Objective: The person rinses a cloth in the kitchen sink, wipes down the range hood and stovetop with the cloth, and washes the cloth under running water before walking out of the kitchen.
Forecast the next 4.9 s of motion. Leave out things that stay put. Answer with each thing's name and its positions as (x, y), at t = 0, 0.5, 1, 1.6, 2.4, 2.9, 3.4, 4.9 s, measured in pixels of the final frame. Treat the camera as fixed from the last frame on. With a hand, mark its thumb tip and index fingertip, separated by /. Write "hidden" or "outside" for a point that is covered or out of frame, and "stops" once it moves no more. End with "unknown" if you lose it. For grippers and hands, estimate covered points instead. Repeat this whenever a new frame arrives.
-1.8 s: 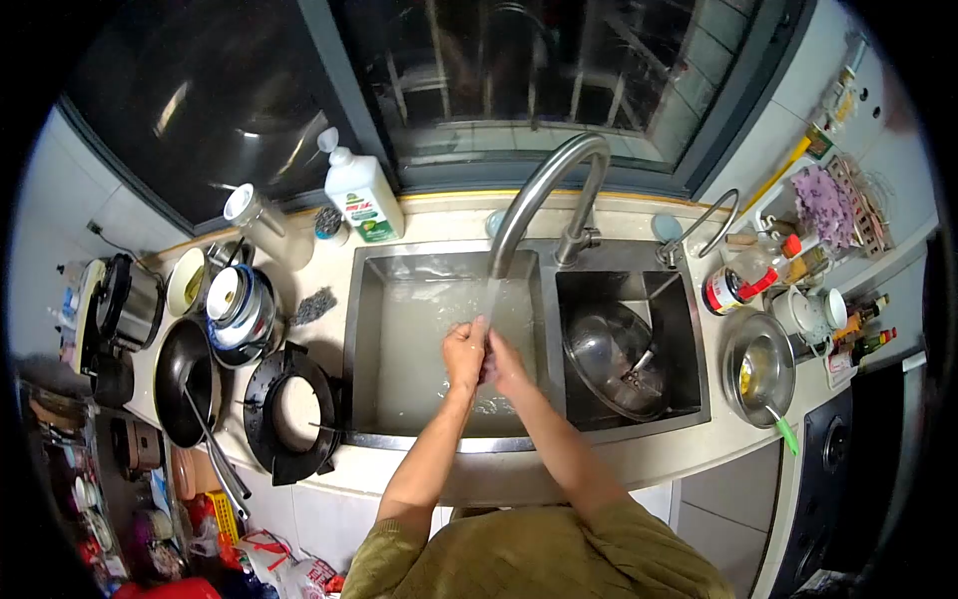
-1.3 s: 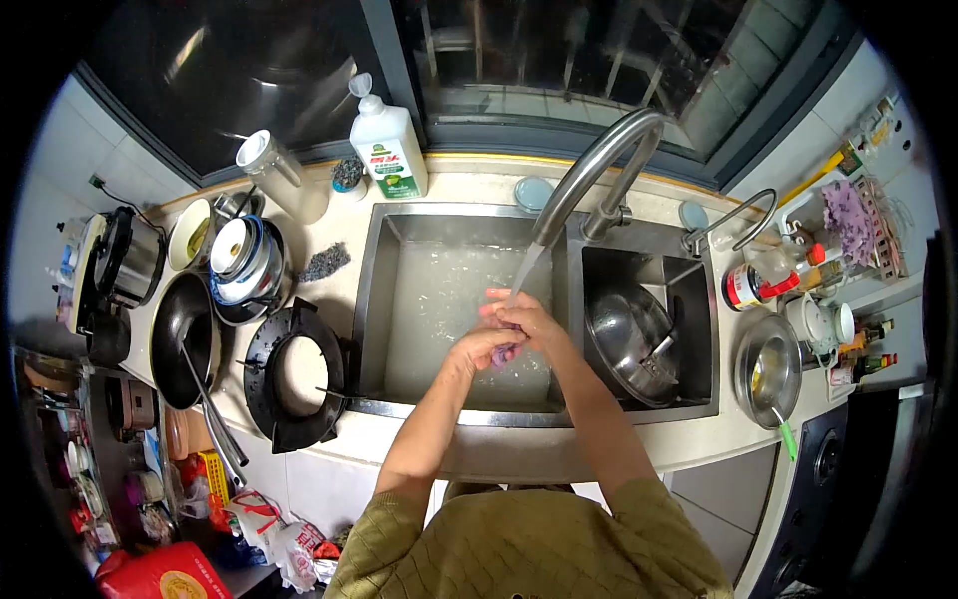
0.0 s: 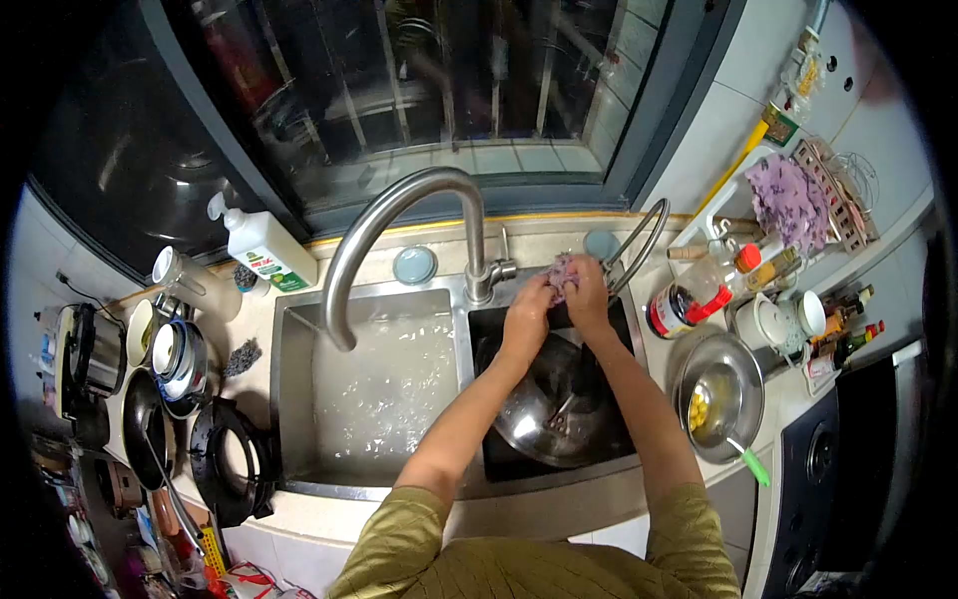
small purple cloth: (563, 276) (484, 319) (444, 358) (397, 403) hidden hidden (312, 517) (344, 592)
left hand: (542, 304)/(550, 291) (493, 346)/(489, 328) (429, 378)/(437, 375) (377, 381)/(378, 373) (423, 436)/(420, 425) (434, 448)/(431, 448) (313, 522)/(289, 515) outside
right hand: (568, 278)/(569, 263) (495, 336)/(486, 322) (441, 392)/(438, 381) (392, 372)/(392, 368) (389, 411)/(379, 408) (413, 410)/(414, 411) (499, 233)/(500, 234) outside/(338, 598)

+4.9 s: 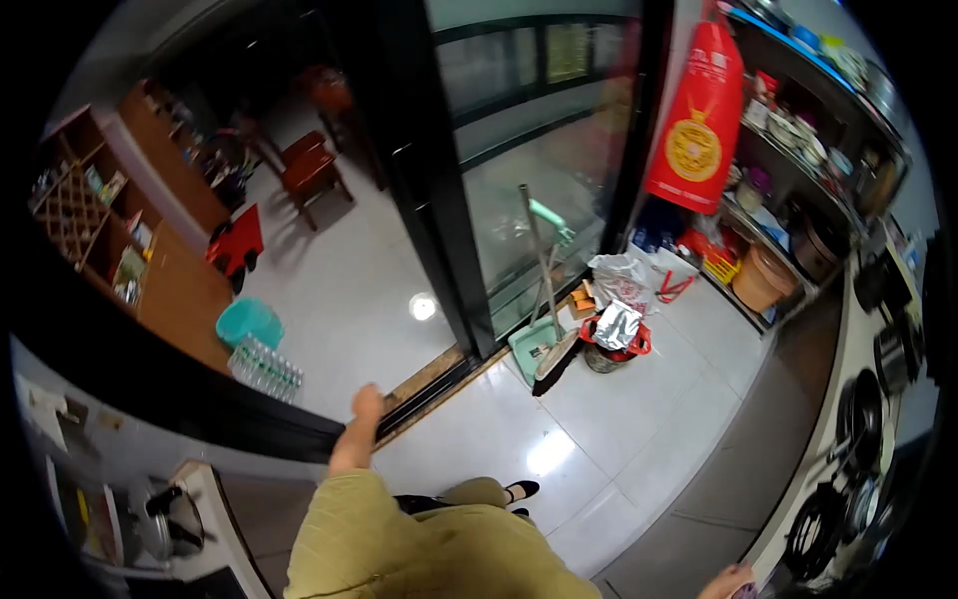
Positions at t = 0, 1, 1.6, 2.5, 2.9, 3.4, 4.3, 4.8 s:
left hand: (381, 396)/(377, 394) (297, 332)/(298, 333) (250, 337)/(250, 340) (225, 234)/(226, 237) (223, 218)/(223, 221) (238, 167)/(239, 167) (255, 135)/(256, 135) (262, 128)/(262, 130)
right hand: (731, 562)/(737, 557) (444, 360)/(452, 358) (377, 226)/(382, 226) (307, 184)/(311, 186) (299, 178)/(299, 180) (267, 183)/(266, 186) (266, 148)/(265, 150) (292, 120)/(291, 122)

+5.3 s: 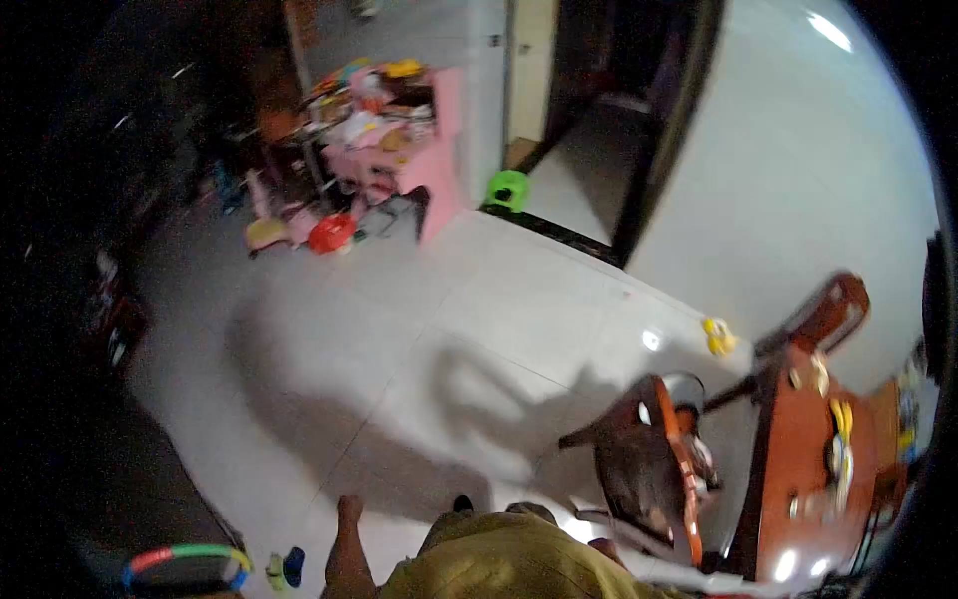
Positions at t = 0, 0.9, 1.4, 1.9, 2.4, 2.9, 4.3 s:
left hand: (364, 488)/(360, 484) (389, 322)/(381, 327) (459, 194)/(456, 195) (457, 198)/(451, 201) (435, 196)/(434, 200) unknown
right hand: (590, 538)/(591, 542) (518, 252)/(521, 253) (517, 199)/(520, 201) (535, 172)/(537, 174) (520, 133)/(521, 128) unknown

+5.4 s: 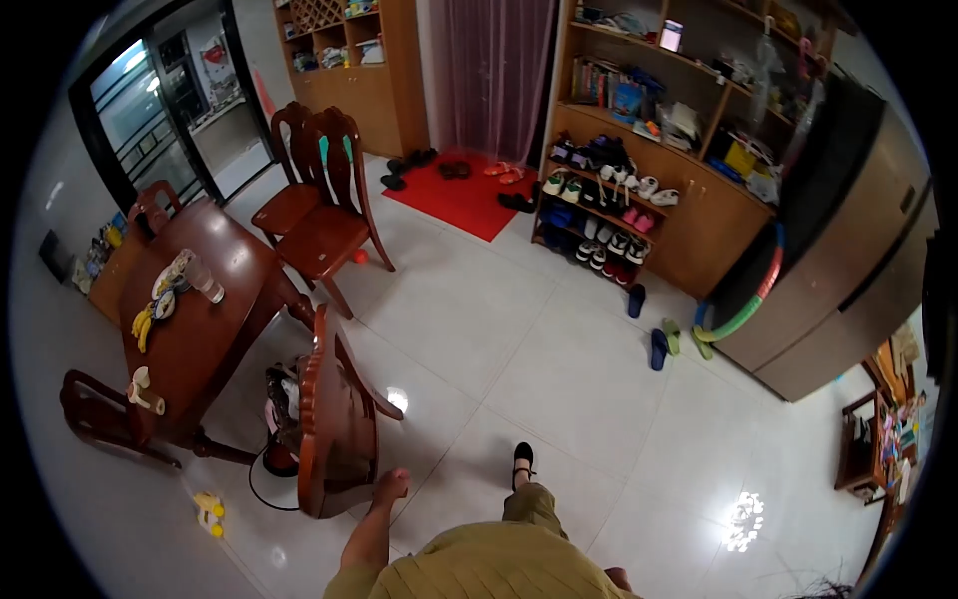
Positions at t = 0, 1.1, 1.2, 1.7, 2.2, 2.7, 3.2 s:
left hand: (406, 479)/(405, 475) (398, 273)/(397, 274) (402, 248)/(400, 251) (397, 214)/(393, 219) (383, 172)/(382, 177) (355, 146)/(353, 150) (321, 143)/(320, 147)
right hand: (599, 565)/(598, 565) (583, 296)/(584, 304) (578, 285)/(578, 292) (527, 178)/(527, 180) (483, 149)/(485, 152) (440, 124)/(441, 127) (385, 117)/(386, 118)

